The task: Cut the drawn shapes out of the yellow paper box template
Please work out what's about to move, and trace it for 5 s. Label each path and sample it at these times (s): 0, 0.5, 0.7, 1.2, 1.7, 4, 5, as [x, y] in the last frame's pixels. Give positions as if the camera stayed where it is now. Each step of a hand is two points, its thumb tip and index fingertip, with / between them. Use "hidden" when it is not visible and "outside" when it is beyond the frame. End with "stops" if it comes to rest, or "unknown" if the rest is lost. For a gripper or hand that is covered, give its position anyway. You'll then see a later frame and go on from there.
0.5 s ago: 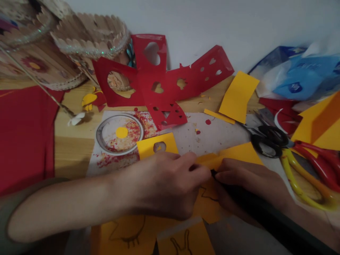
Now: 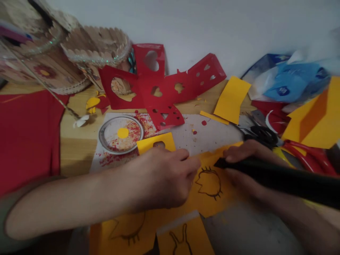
yellow paper box template with drawings: [180, 208] [177, 174] [182, 159] [171, 140] [172, 139] [189, 139] [194, 138]
black craft knife: [279, 178] outside outside [321, 202] [255, 185] hidden [252, 182]
left hand: [189, 174]/[186, 175] outside/[203, 234] [162, 221]/[173, 205] [181, 190]/[188, 177] [180, 188]/[193, 172] [182, 183]/[190, 174] [178, 181]/[189, 176]
right hand: [222, 166]/[227, 164] [235, 160]/[240, 157] [255, 172]/[259, 168] [221, 168]/[224, 164] [204, 161]/[203, 162] unknown

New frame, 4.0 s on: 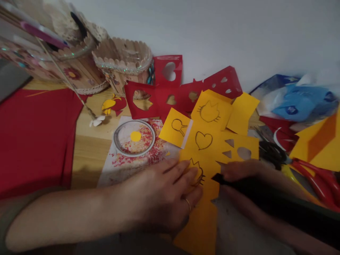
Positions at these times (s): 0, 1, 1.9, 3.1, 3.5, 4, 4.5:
yellow paper box template with drawings: [201, 149] [205, 148] [204, 149] [206, 150] [193, 159] [174, 173] [174, 164]
black craft knife: hidden [267, 199] [266, 209] [294, 217] outside outside [311, 238]
left hand: [194, 192]/[199, 184] [188, 190]/[198, 186] [185, 191]/[199, 185] [188, 174]/[191, 175] unknown

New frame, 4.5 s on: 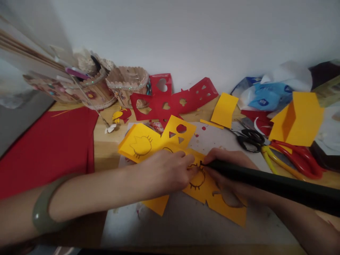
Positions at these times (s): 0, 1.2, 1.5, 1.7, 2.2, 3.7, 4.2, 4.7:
yellow paper box template with drawings: [174, 156] [175, 167] [174, 166] [177, 178] [189, 195] [189, 196] [189, 195] [187, 189]
black craft knife: [271, 184] [262, 180] [275, 189] [283, 187] [277, 178] hidden [242, 191] [260, 173]
left hand: [186, 170]/[191, 169] [191, 161]/[188, 164] [188, 142]/[191, 145] [184, 147]/[184, 152] [184, 165]/[187, 166] [189, 169]/[188, 172] [191, 169]/[186, 172] [219, 236]/[222, 232]

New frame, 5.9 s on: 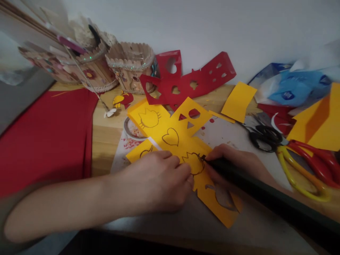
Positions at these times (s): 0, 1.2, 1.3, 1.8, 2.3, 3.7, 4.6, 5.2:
yellow paper box template with drawings: [176, 145] [176, 144] [176, 144] [177, 144] [174, 152] [190, 161] stops
black craft knife: [268, 198] [252, 182] [251, 182] [253, 182] hidden [279, 145] [268, 146] [258, 154]
left hand: [184, 178]/[177, 182] [189, 175]/[199, 164] [189, 175]/[199, 165] [189, 173]/[198, 165] [192, 144]/[204, 140] [192, 136]/[194, 128] [194, 134]/[202, 138] [203, 133]/[190, 136]

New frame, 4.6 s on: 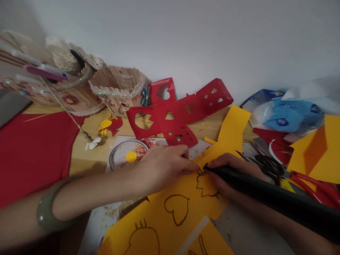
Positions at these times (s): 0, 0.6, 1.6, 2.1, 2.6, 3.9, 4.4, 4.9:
yellow paper box template with drawings: [185, 203] [185, 203] [185, 203] [185, 202] [169, 200] stops
black craft knife: [274, 198] [263, 206] [250, 200] [248, 199] hidden [264, 209] [261, 217] [259, 216]
left hand: [189, 167]/[197, 169] [199, 168]/[184, 166] [198, 165]/[180, 169] [198, 165]/[181, 170] [188, 177]/[178, 176] [198, 181]/[189, 177] [196, 183]/[191, 176] [195, 182]/[190, 175]
right hand: [213, 170]/[209, 171] [210, 172]/[208, 175] [214, 176]/[213, 182] [213, 176]/[214, 182] unknown

